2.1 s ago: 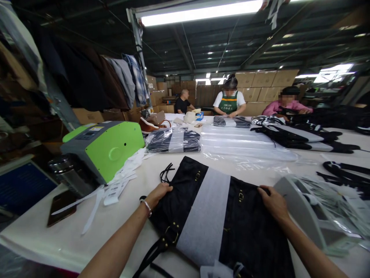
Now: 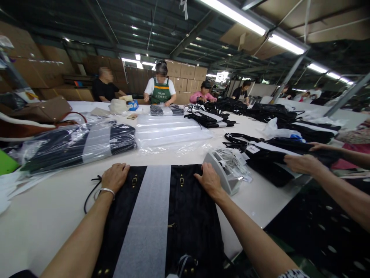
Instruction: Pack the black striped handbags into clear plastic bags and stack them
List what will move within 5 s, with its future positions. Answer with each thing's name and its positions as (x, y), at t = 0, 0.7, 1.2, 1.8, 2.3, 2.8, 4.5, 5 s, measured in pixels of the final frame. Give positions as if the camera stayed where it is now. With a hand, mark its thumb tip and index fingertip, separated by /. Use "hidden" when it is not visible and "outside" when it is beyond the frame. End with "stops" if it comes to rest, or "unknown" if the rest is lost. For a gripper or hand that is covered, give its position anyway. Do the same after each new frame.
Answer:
black handbag with white paper band: (157, 224) (158, 224) (156, 213) (157, 216) (156, 216) (161, 209) stops
left hand: (128, 167)/(128, 167) (128, 166)/(127, 166) (123, 165)/(120, 166) stops
right hand: (196, 174)/(201, 170) (196, 168)/(194, 173) (191, 153)/(193, 153) (200, 187)/(204, 192) (201, 201)/(200, 201) (204, 186)/(201, 188) (198, 176)/(198, 181) (191, 166)/(194, 172)

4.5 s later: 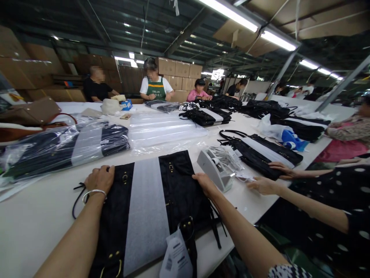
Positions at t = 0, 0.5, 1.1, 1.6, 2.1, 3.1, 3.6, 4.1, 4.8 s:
black handbag with white paper band: (153, 208) (153, 210) (153, 209) (151, 204) (154, 207) (161, 202) (163, 204) (165, 204) (168, 202)
left hand: (112, 166)/(110, 168) (113, 167)/(110, 168) (113, 166)/(110, 168) (137, 155)/(137, 148) (186, 164)/(189, 168) (195, 162)/(198, 165) (193, 169)/(202, 170) (197, 170)/(201, 173) (201, 170)/(204, 173)
right hand: (191, 176)/(192, 180) (184, 166)/(188, 171) (188, 167)/(183, 173) (185, 165)/(182, 171) (184, 161)/(183, 165) (185, 167)/(185, 168) (192, 176)/(196, 177) (197, 182)/(201, 181) (206, 186)/(206, 189)

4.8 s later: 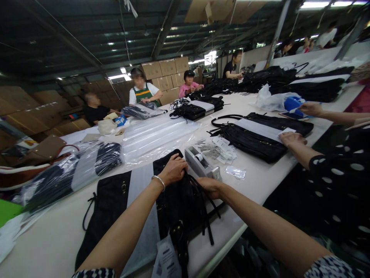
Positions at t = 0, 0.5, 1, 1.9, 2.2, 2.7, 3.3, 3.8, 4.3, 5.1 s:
black handbag with white paper band: (146, 212) (147, 215) (146, 214) (150, 212) (155, 207) (153, 215) (146, 219) (143, 215) (135, 225) (141, 217)
left hand: (182, 171)/(186, 173) (181, 169)/(186, 171) (189, 172)/(191, 169) (119, 187)/(116, 181) (121, 186)/(116, 181) (113, 194)/(110, 188) (102, 207)/(98, 198) (102, 205)/(95, 198) (60, 229)/(71, 235) (82, 222)/(79, 230)
right hand: (186, 188)/(188, 190) (188, 197)/(187, 194) (182, 188)/(177, 183) (145, 177)/(152, 162) (158, 154)/(160, 146) (171, 164)/(169, 164) (162, 162)/(164, 157) (153, 151)/(158, 144) unknown

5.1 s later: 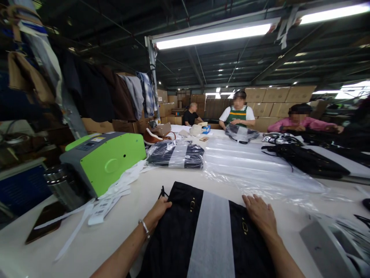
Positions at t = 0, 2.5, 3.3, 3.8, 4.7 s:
black handbag with white paper band: (211, 243) (212, 240) (212, 227) (212, 219) (213, 215)
left hand: (175, 200)/(171, 204) (190, 187)/(183, 177) (215, 173)/(218, 165) (222, 174)/(220, 170) unknown

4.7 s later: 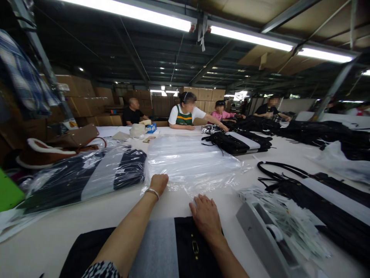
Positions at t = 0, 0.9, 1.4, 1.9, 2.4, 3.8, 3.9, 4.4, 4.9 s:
black handbag with white paper band: (156, 255) outside stops
clear plastic bag: hidden (164, 255) hidden outside outside hidden hidden hidden hidden

